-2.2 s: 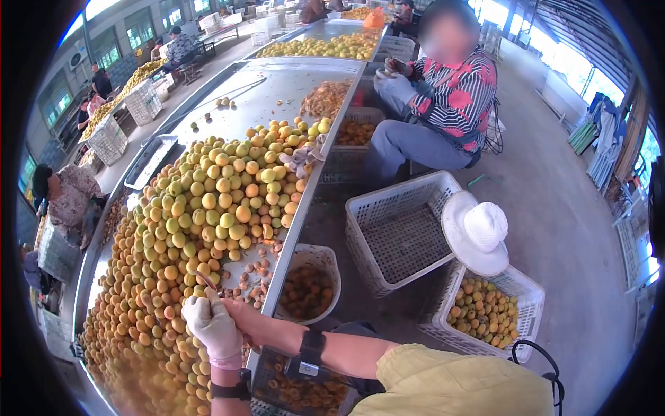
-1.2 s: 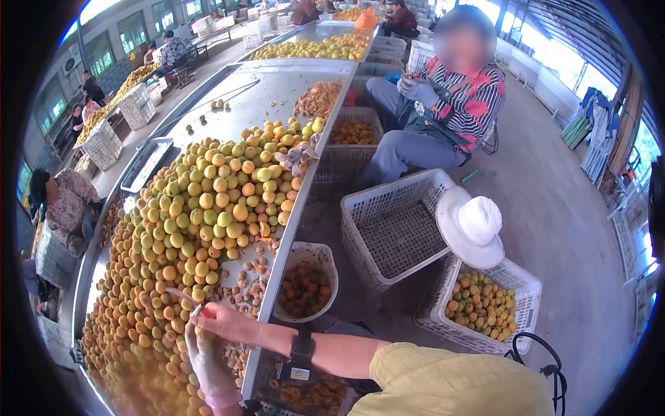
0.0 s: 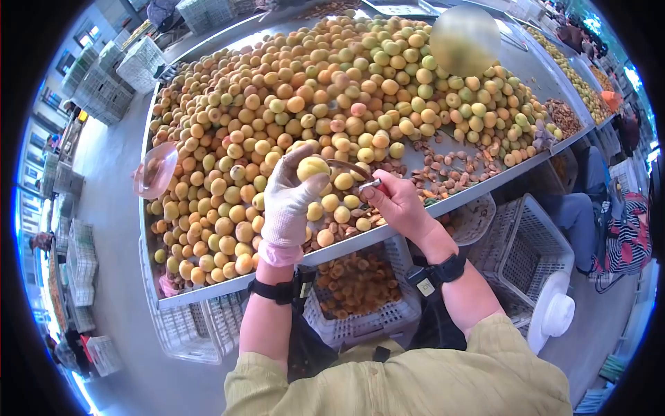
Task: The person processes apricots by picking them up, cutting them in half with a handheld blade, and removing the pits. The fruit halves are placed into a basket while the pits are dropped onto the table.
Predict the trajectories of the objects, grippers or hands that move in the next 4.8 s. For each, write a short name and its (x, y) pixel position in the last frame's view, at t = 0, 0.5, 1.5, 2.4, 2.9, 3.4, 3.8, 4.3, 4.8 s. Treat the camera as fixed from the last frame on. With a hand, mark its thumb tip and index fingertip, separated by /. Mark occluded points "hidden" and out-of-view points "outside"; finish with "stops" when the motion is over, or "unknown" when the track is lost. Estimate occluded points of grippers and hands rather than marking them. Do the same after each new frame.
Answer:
curved knife with red handle: (363, 180) (347, 182) (355, 182) (352, 181) (358, 179) (363, 179) (354, 183) (352, 190) (351, 196)
yellow-green apricot: (313, 170) (299, 171) (330, 167) (302, 162) (320, 161) (324, 165) (324, 166) (330, 168) (340, 169)
left hand: (325, 176)/(311, 150) (317, 176)/(299, 154) (335, 170)/(336, 156) (316, 161)/(313, 153) (320, 162)/(320, 147) (338, 172)/(328, 151) (334, 170)/(322, 149) (340, 172)/(326, 154) (347, 172)/(338, 157)
right hand: (362, 190)/(373, 191) (340, 195)/(351, 187) (347, 193)/(348, 195) (354, 193)/(355, 197) (358, 193)/(363, 196) (359, 193)/(367, 196) (349, 198)/(357, 197) (346, 200)/(354, 199) (347, 205)/(359, 201)

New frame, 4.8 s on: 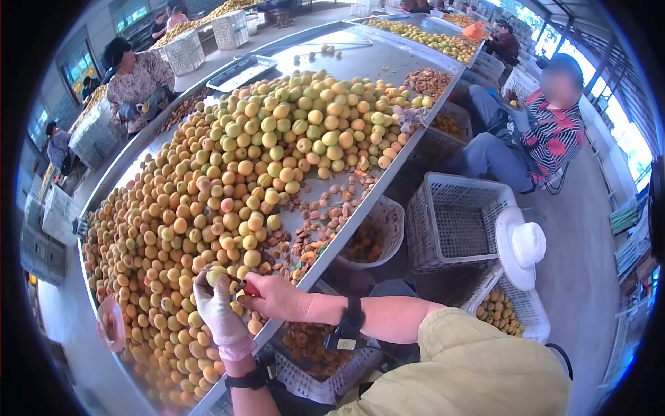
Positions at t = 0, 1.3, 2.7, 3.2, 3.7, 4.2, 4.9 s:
curved knife with red handle: (242, 289) (235, 270) hidden (241, 261) (227, 276) (232, 263) (226, 266)
left hand: (221, 277)/(213, 267) (214, 280)/(225, 267) (233, 304)/(223, 278) (216, 304)/(223, 283) (220, 279)/(225, 271) (220, 274)/(221, 270) (215, 277)/(224, 276)
right hand: (242, 299)/(252, 289) (232, 286)/(248, 274) (242, 287)/(253, 275) (235, 283)/(245, 276) (228, 288)/(242, 282) (227, 271)/(231, 280) (222, 276)/(228, 283)

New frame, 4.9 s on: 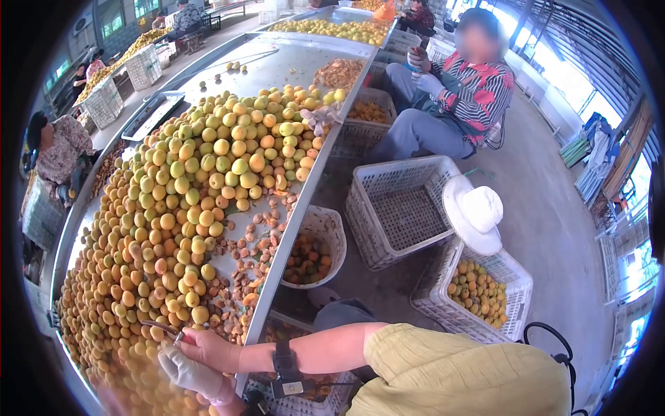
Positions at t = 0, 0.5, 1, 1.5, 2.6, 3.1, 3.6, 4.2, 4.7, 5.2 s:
curved knife with red handle: (175, 334) (175, 331) (178, 324) (176, 339) (174, 318) (176, 315) (177, 344) (184, 347) (173, 316) (176, 347)
yellow-green apricot: hidden hidden hidden (165, 345) hidden hidden hidden hidden (167, 347) (150, 365)
left hand: (167, 350)/(175, 346) (170, 342)/(175, 344) (176, 336)/(185, 346) (163, 350)/(174, 336) (169, 346)/(176, 349) (174, 339)/(185, 331) (166, 343)/(182, 327) (153, 354)/(166, 335) (156, 354)/(155, 330) (164, 370)/(138, 354)
right hand: (173, 346)/(184, 349) (174, 337)/(177, 347) (179, 336)/(184, 345) (176, 353)/(191, 339) (178, 337)/(182, 337) (179, 326)/(189, 323) (192, 360)/(192, 340) (203, 366)/(180, 341) (177, 335)/(180, 324) (180, 360)/(190, 353)

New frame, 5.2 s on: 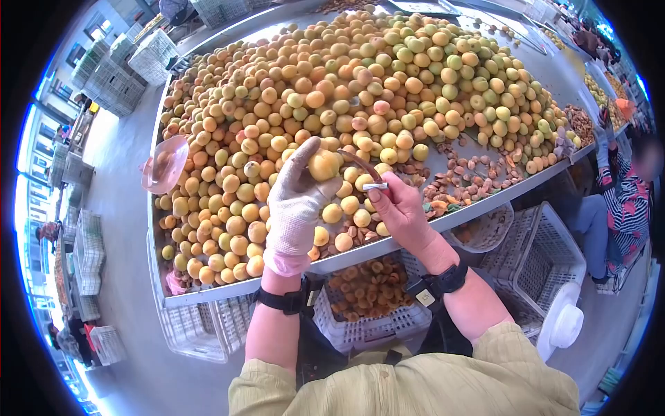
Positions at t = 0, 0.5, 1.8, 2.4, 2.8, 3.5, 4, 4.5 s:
curved knife with red handle: (373, 178) (391, 167) (438, 144) (389, 172) (380, 181) (390, 173) (415, 163) (442, 159)
yellow-green apricot: (323, 164) (317, 161) (358, 169) (377, 181) (359, 177) (314, 175) (330, 157) (340, 162)
left hand: (340, 183)/(318, 144) (329, 173)/(311, 144) (355, 165)/(359, 158) (366, 167)/(380, 170) (348, 171)/(364, 165) (297, 170)/(317, 163) (324, 154)/(331, 147) (335, 162)/(344, 149)
right hand: (370, 191)/(374, 194) (383, 175)/(384, 176) (431, 158)/(437, 155) (376, 204)/(389, 168) (366, 217)/(376, 177) (388, 178)/(381, 195) (419, 168)/(404, 183) (443, 170)/(431, 180)

